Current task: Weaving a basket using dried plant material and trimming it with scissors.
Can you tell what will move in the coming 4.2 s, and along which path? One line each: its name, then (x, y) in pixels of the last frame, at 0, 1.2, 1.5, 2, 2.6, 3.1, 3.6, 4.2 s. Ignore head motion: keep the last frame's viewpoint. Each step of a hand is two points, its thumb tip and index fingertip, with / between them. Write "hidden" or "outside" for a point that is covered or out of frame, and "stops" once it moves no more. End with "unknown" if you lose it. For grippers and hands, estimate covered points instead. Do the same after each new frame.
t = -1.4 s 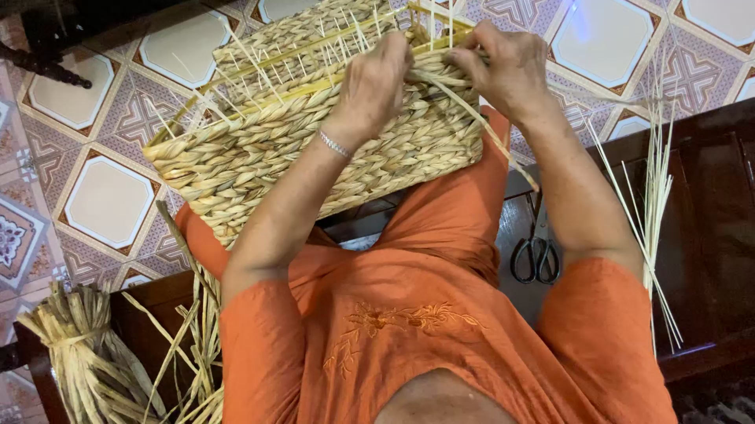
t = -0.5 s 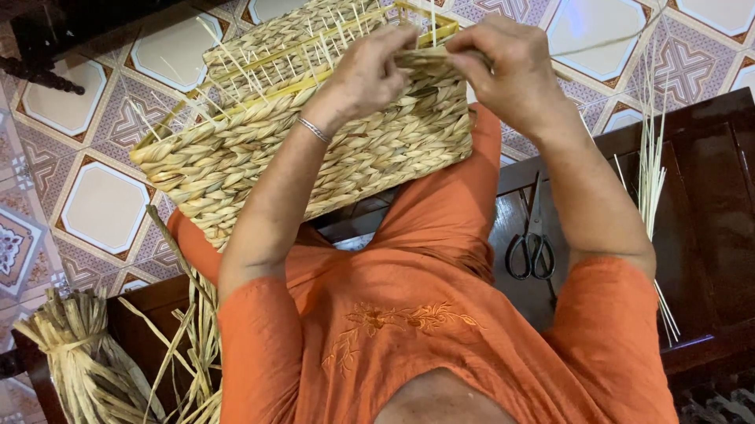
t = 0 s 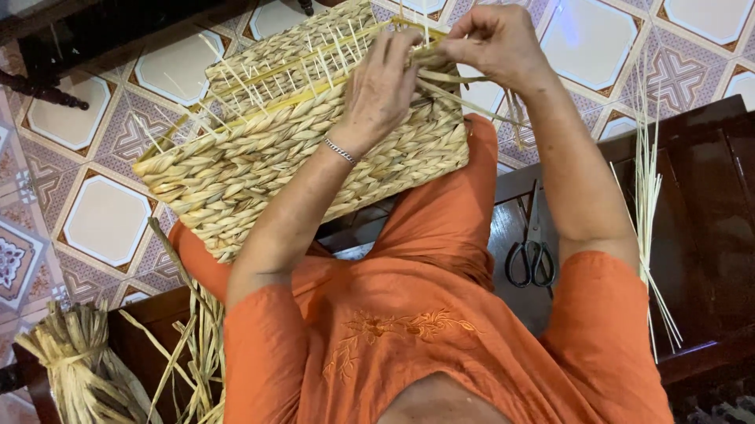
left hand: (409, 64)/(413, 42) (408, 70)/(429, 41) (430, 59)/(431, 45) (415, 57)/(410, 61) (426, 46)/(426, 44) (430, 87)/(429, 80) (424, 100)/(435, 82) (400, 49)/(407, 53)
right hand: (448, 46)/(451, 40) (460, 68)/(473, 63) (464, 27)/(466, 27) (445, 42)/(463, 41) (465, 84)/(468, 74) (496, 35)/(499, 18) (458, 68)/(473, 45) (451, 71)/(457, 61)

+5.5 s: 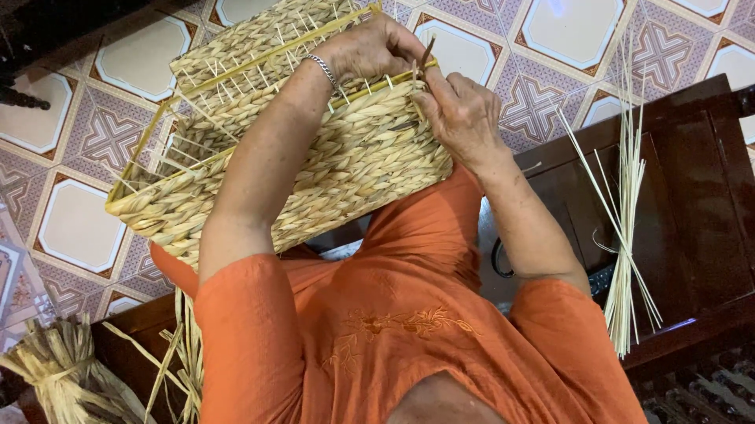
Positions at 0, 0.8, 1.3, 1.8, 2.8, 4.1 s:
woven rectangular basket: (283, 147) (282, 146) (279, 146) (284, 147) (283, 134) (302, 132)
dried plant strand: (139, 349) (139, 349) (139, 349) (139, 349) (139, 349) (155, 336)
left hand: (412, 75)/(430, 65) (425, 60)/(418, 64) (418, 69)/(418, 68) (423, 58)/(402, 55) (415, 55)/(407, 52) (189, 346)/(163, 356)
right hand: (416, 94)/(428, 74) (441, 63)/(435, 55) (435, 71)/(429, 74) (438, 62)/(438, 61) (455, 7)/(453, 17) (507, 12)/(511, 1)

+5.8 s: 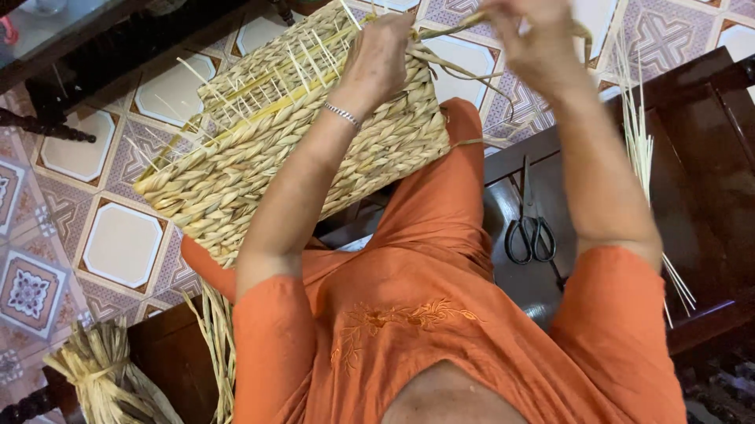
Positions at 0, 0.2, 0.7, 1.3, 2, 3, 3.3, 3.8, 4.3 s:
woven rectangular basket: (301, 141) (300, 144) (294, 144) (297, 140) (299, 131) (346, 170) (310, 193) (310, 190) (299, 199)
dried plant strand: (478, 19) (521, 31) (512, 22) (437, 36) (426, 24) (307, 263) (287, 271) (290, 273) (277, 282)
left hand: (393, 41)/(408, 31) (396, 41)/(403, 31) (401, 42)/(397, 42) (397, 41)/(402, 43) (378, 1)/(352, 30) (209, 214)/(206, 208) (206, 203)/(198, 202) (226, 210)/(223, 189) (223, 201)/(210, 205)
right hand: (476, 19)/(472, 18) (435, 35)/(439, 32) (429, 57)/(440, 46) (428, 21)/(431, 22) (452, 43)/(448, 55) (463, 199)/(488, 180) (397, 184)/(408, 175) (275, 177)/(267, 177) (258, 182)/(260, 180)

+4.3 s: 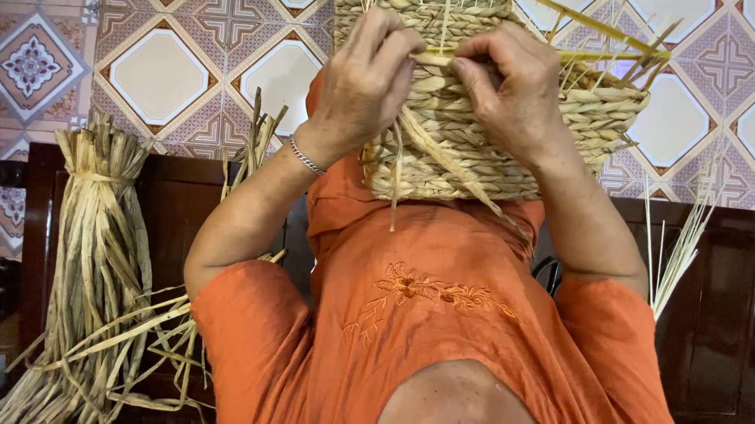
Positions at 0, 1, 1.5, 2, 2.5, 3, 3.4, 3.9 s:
left hand: (412, 60)/(410, 53) (420, 40)/(432, 27) (398, 91)/(446, 46) (427, 107)/(452, 63) (446, 74)/(439, 69) (435, 92)/(419, 91) (450, 69)/(442, 62) (444, 61)/(441, 58)
right hand: (459, 64)/(465, 63) (393, 159)/(414, 114) (477, 87)/(470, 79) (463, 81)/(472, 68) (483, 64)/(496, 60) (470, 61)/(501, 65) (501, 99)/(517, 104) (462, 123)/(472, 105)

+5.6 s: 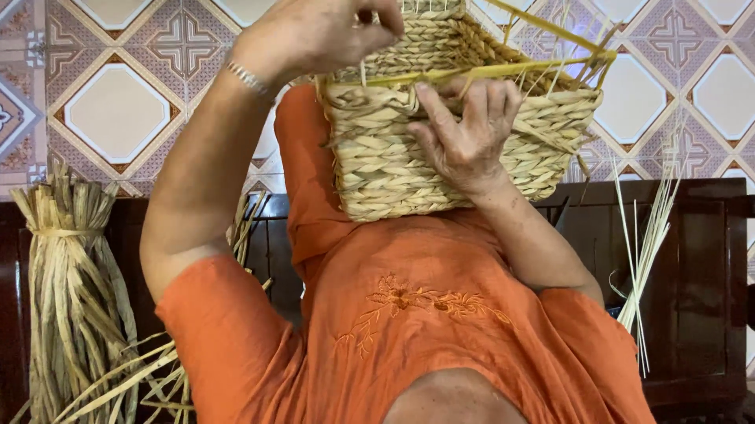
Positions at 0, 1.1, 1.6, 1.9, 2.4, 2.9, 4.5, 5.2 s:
dried plant strand: hidden hidden hidden hidden hidden (188, 218) (246, 194) (509, 167)
left hand: (389, 45)/(398, 33) (415, 68)/(436, 58) (437, 8)/(425, 37) (424, 5)/(420, 29) (221, 242)/(193, 238) (172, 252)/(172, 248) (230, 269)/(220, 261) (208, 319)/(181, 304)
right hand: (406, 125)/(420, 84) (416, 111)/(418, 95) (419, 102)/(413, 83) (419, 101)/(412, 83) (412, 102)/(404, 82) (421, 111)/(411, 92) (253, 167)/(244, 148) (604, 70)/(569, 78)

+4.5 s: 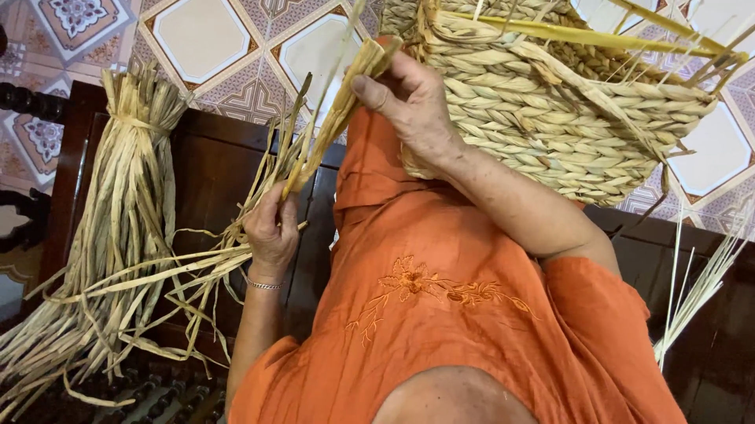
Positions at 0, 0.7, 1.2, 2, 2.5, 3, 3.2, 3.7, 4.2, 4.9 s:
woven rectangular basket: (549, 100) (549, 100) (549, 100) (555, 104) (538, 108) (534, 107) (528, 109) (536, 120) (535, 116) (539, 112)
dried plant strand: (333, 120) (626, 149) (615, 115) (595, 51) (550, 37) (522, 29) (521, 42) (550, 82) (555, 83) (560, 68)
left hand: (289, 194)/(283, 183) (241, 245)/(219, 224) (445, 72)/(453, 36) (506, 47)/(520, 22) (509, 55)/(521, 31) (499, 64)/(503, 31) (504, 71)/(510, 26) (512, 85)/(525, 49) (513, 63)/(547, 23) (509, 69)/(535, 59)
right hand: (362, 86)/(353, 68) outside/(738, 62) unknown

